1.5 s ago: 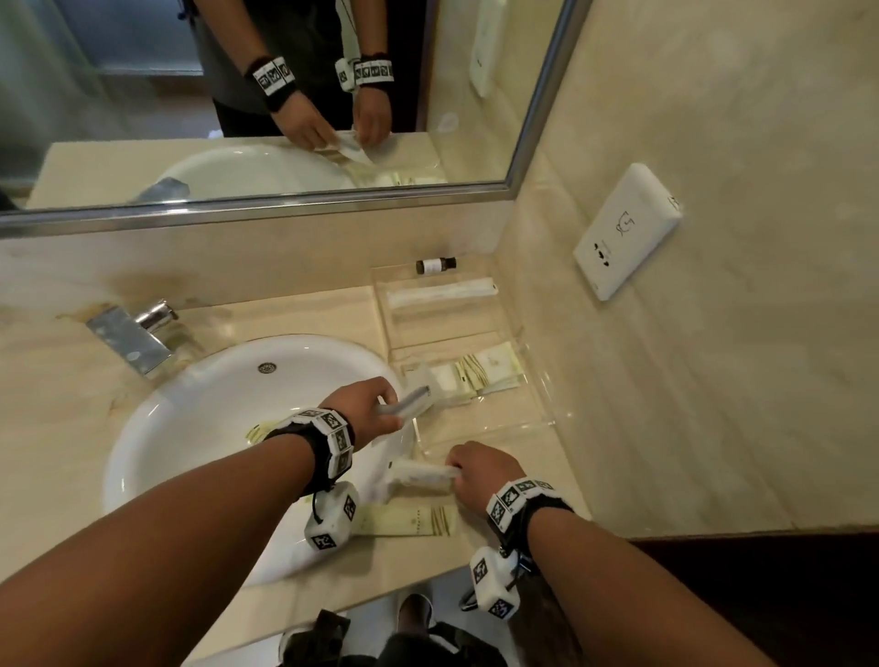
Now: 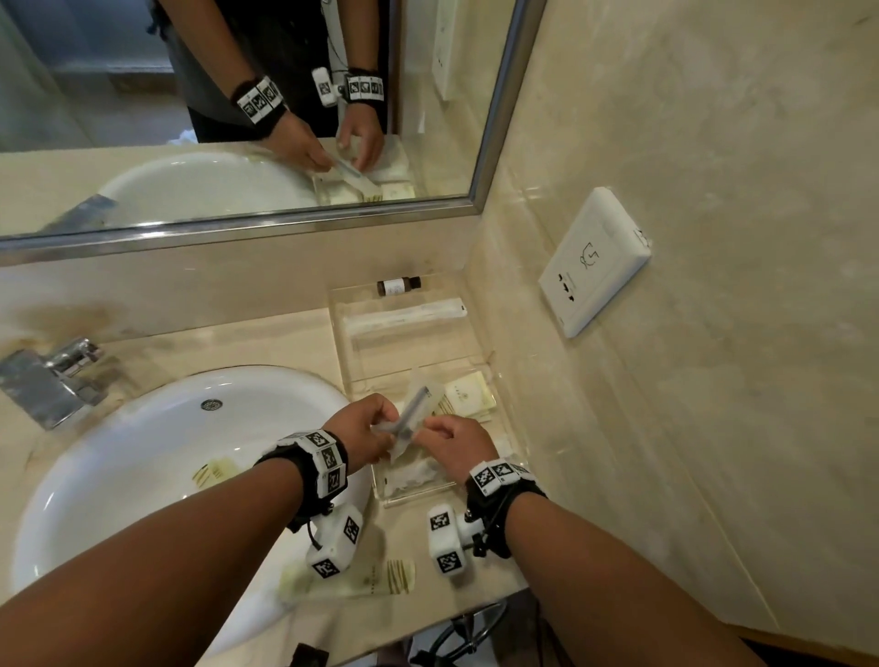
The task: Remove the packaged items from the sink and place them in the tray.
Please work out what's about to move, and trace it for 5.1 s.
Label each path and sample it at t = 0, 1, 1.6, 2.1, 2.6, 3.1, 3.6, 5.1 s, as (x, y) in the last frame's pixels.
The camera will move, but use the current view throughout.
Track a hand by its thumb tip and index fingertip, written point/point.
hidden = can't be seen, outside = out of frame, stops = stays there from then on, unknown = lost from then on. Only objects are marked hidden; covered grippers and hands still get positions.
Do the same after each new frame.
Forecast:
grey razor in translucent packet: (411, 414) (483, 411) (494, 412) (499, 400) (493, 396) (491, 388) (486, 391) (488, 382)
white wrapped toiletry packet: (419, 476) (463, 462) (461, 459) (438, 464) stops
cream striped sachet stack: (455, 399) (455, 399) (455, 399) (437, 403) (436, 401) stops
left hand: (390, 437)/(393, 427) (452, 453)/(457, 446) (412, 478)/(419, 463) (459, 419)/(471, 405) (447, 438)/(451, 423) (440, 441)/(453, 422) (438, 446)/(453, 419) (434, 427)/(445, 413)
right hand: (415, 433)/(416, 430) (492, 430)/(495, 418) (506, 434)/(496, 426) (505, 448)/(498, 424) (478, 451)/(499, 412) (480, 428)/(486, 397) (482, 436)/(485, 400) (488, 425)/(481, 381)

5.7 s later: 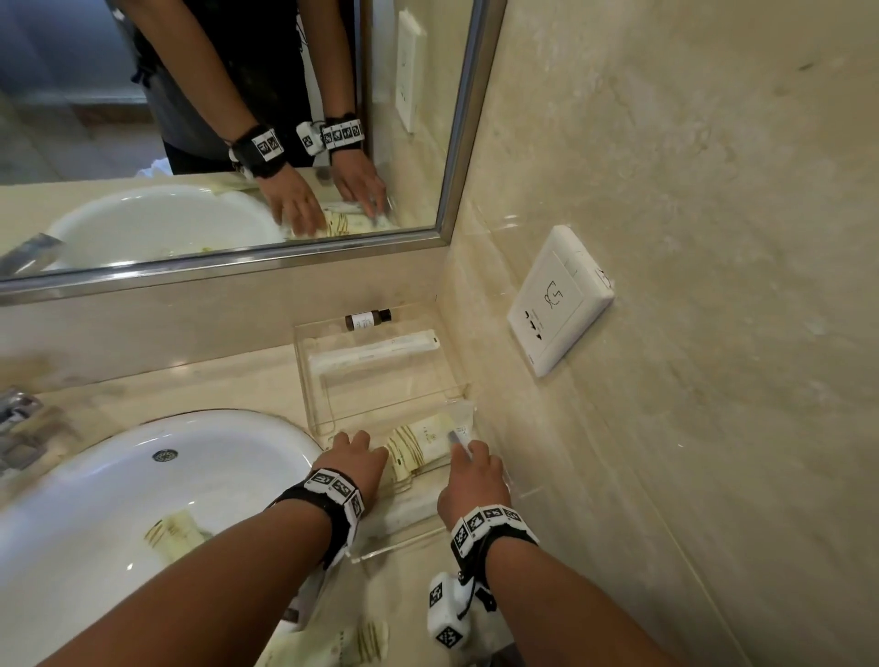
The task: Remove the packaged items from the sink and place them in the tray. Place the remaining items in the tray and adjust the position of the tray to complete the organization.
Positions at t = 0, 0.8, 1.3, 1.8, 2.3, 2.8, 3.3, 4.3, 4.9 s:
long yellow striped packet: (181, 540) (181, 540) (181, 540) (181, 540) (181, 540) (181, 540) (181, 540) (130, 626) (220, 564)
left hand: (362, 485)/(374, 462) (366, 465)/(379, 447) (365, 477)/(380, 442) (300, 498)/(303, 452) (199, 527)/(206, 519) (107, 563)/(127, 559) (2, 654)/(22, 629) outside/(25, 647) (211, 621)/(213, 597)
right hand: (459, 488)/(458, 432) (462, 505)/(435, 483) (465, 505)/(440, 487) (441, 493)/(418, 468) (390, 440)/(372, 417) (243, 524)/(221, 511) (187, 596)/(179, 553) (162, 647)/(166, 626) (247, 589)/(244, 572)

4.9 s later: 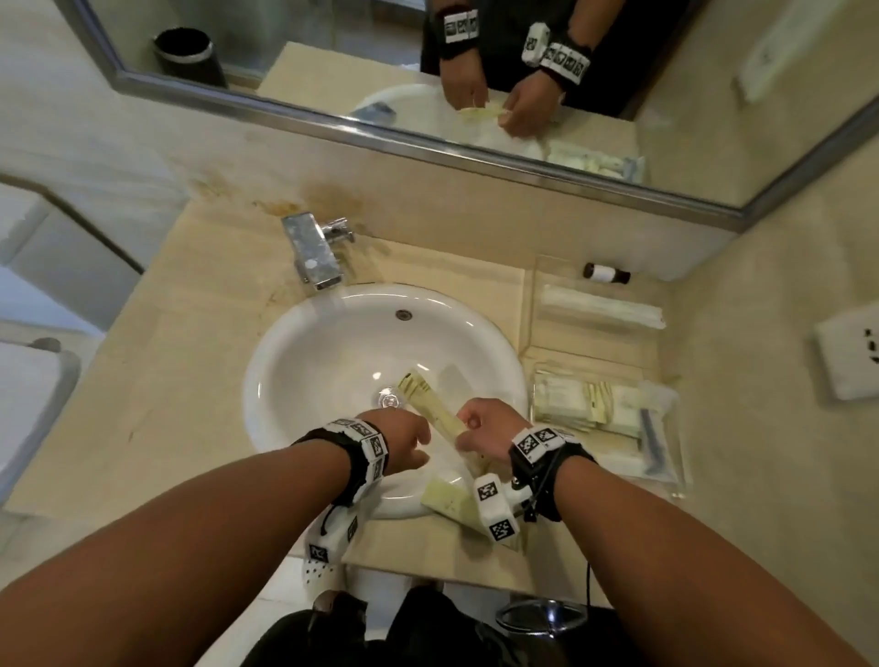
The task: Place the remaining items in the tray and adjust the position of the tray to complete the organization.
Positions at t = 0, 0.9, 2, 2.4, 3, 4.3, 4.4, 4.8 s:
long yellow striped packet: (442, 415) (559, 460) (593, 444) (609, 447) (616, 451) hidden hidden hidden
long yellow striped packet with logo: (464, 509) (464, 509) (514, 458) (569, 415) (589, 439) (601, 438) (600, 438) (589, 438)
left hand: (429, 451)/(425, 436) (456, 481)/(446, 477) (487, 453)/(487, 448) (537, 409)/(538, 413) (571, 433)/(577, 433) (552, 466)/(554, 456) (554, 463)/(552, 457) (573, 395)/(575, 372)
right hand: (458, 444)/(460, 431) (555, 480)/(559, 482) (612, 454)/(601, 446) (638, 454)/(613, 441) (625, 457)/(614, 438) (618, 471)/(609, 437) (621, 468)/(608, 435) (628, 415)/(612, 396)

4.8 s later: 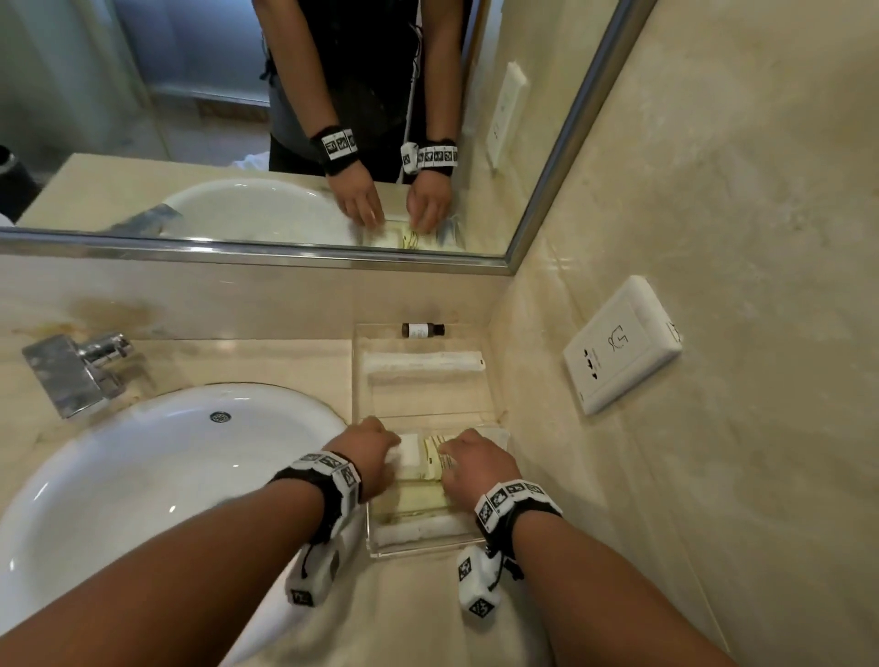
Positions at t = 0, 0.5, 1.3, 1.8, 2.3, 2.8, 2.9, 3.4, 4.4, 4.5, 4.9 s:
small dark bottle with white label: (423, 330) (423, 330) (412, 330) (419, 472) (410, 498) (410, 491) stops
long white wrapped toothbrush: (424, 363) (424, 363) (424, 363) (424, 363) (424, 363) (424, 363) (424, 363) (424, 363) (424, 363) (422, 360) (413, 390)
left hand: (392, 462)/(398, 436) (361, 377)/(350, 360) (346, 384)/(342, 368) (384, 454)/(388, 434) (387, 506)/(397, 487) (392, 512)/(399, 499) (391, 509)/(397, 497) (402, 485)/(412, 446) (393, 417)/(390, 394) (386, 415)/(383, 392) (380, 420)/(378, 396)
right hand: (451, 467)/(440, 449) (434, 357)/(425, 338) (420, 339)/(413, 327) (416, 473)/(412, 460) (427, 498)/(418, 485) (425, 491)/(418, 487) (421, 492)/(417, 486) (440, 488)/(444, 441) (442, 392)/(435, 348) (443, 390)/(434, 350) (449, 395)/(439, 387)

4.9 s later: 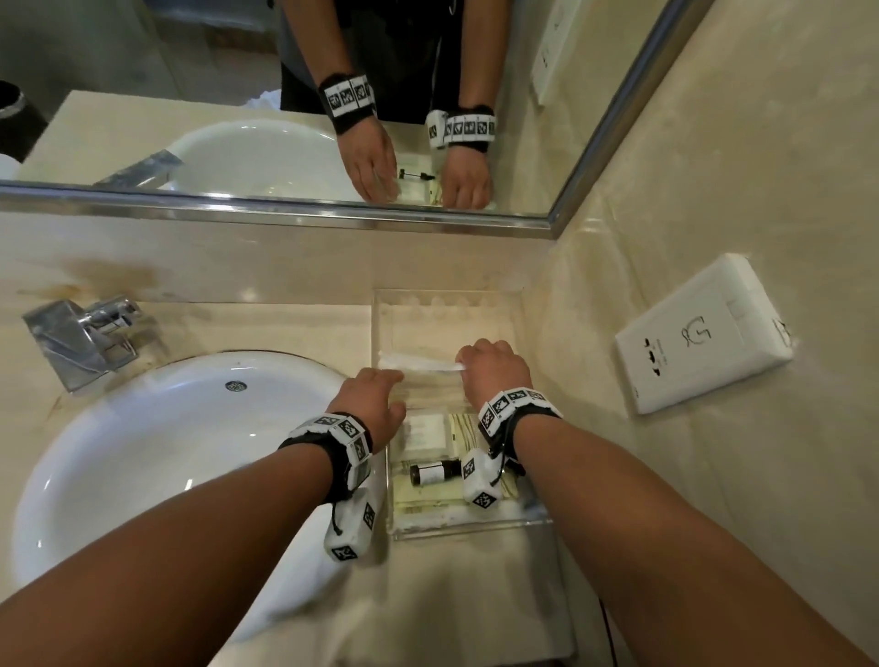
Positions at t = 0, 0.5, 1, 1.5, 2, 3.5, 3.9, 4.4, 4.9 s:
long white wrapped toothbrush: (437, 366) (455, 460) (464, 487) (455, 486) stops
left hand: (401, 400)/(399, 372) (420, 447)/(425, 435) (423, 541)/(449, 497) (404, 544)/(424, 492) (405, 561)/(430, 500) (293, 568)/(280, 505) (387, 484)/(370, 430) (459, 477)/(446, 427) (466, 480)/(460, 438)
right hand: (476, 372)/(465, 363) (509, 471)/(490, 456) (477, 504)/(477, 474) (464, 526)/(487, 473) (463, 523)/(485, 470) (414, 546)/(424, 492) (497, 493)/(512, 448) (477, 460)/(484, 419) (473, 460)/(477, 421)

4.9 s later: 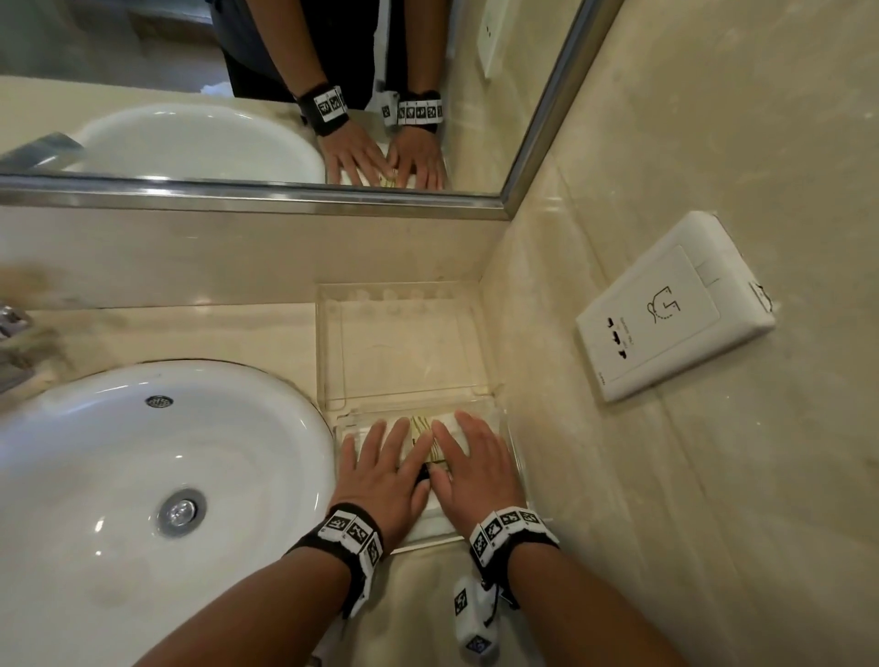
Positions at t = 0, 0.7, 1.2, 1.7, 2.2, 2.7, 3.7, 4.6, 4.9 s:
grey razor in translucent packet: (484, 456) (484, 456) (484, 456) (484, 456) (484, 456) (484, 456) (477, 431) (469, 409) (468, 399)
white wrapped toiletry packet: hidden hidden hidden (423, 532) (423, 532) (423, 532) (416, 503) (409, 476) (407, 463)
long yellow striped packet with logo: hidden hidden hidden (428, 493) (428, 493) (428, 493) (418, 462) (411, 437) (409, 426)
small dark bottle with white label: (423, 472) (423, 472) (423, 472) (423, 472) (423, 472) (423, 472) (395, 451) (388, 425) (387, 415)
long white wrapped toothbrush: (421, 487) (421, 487) (421, 487) (421, 487) (421, 487) (421, 487) (422, 469) (416, 450) (416, 439)
clear acrylic tray: (427, 480) (427, 480) (427, 480) (427, 480) (424, 479) (426, 476) (418, 456) (412, 429) (410, 419)
cream striped sachet stack: (422, 436) (422, 436) (422, 436) (422, 436) (422, 436) (422, 436) (412, 416) (408, 393) (407, 381)
left hand: (427, 487)/(421, 441) (427, 490)/(417, 458) (433, 470)/(426, 431) (375, 516)/(351, 453) (360, 558)/(348, 503) (358, 553)/(353, 504) (354, 523)/(348, 461) (351, 491)/(340, 431) (350, 483)/(346, 415)
right hand: (435, 465)/(438, 421) (437, 460)/(434, 421) (438, 462)/(434, 422) (476, 527)/(481, 498) (491, 548)/(493, 524) (488, 529)/(491, 520) (481, 501)/(484, 497) (472, 473)/(475, 470) (470, 464)/(473, 462)

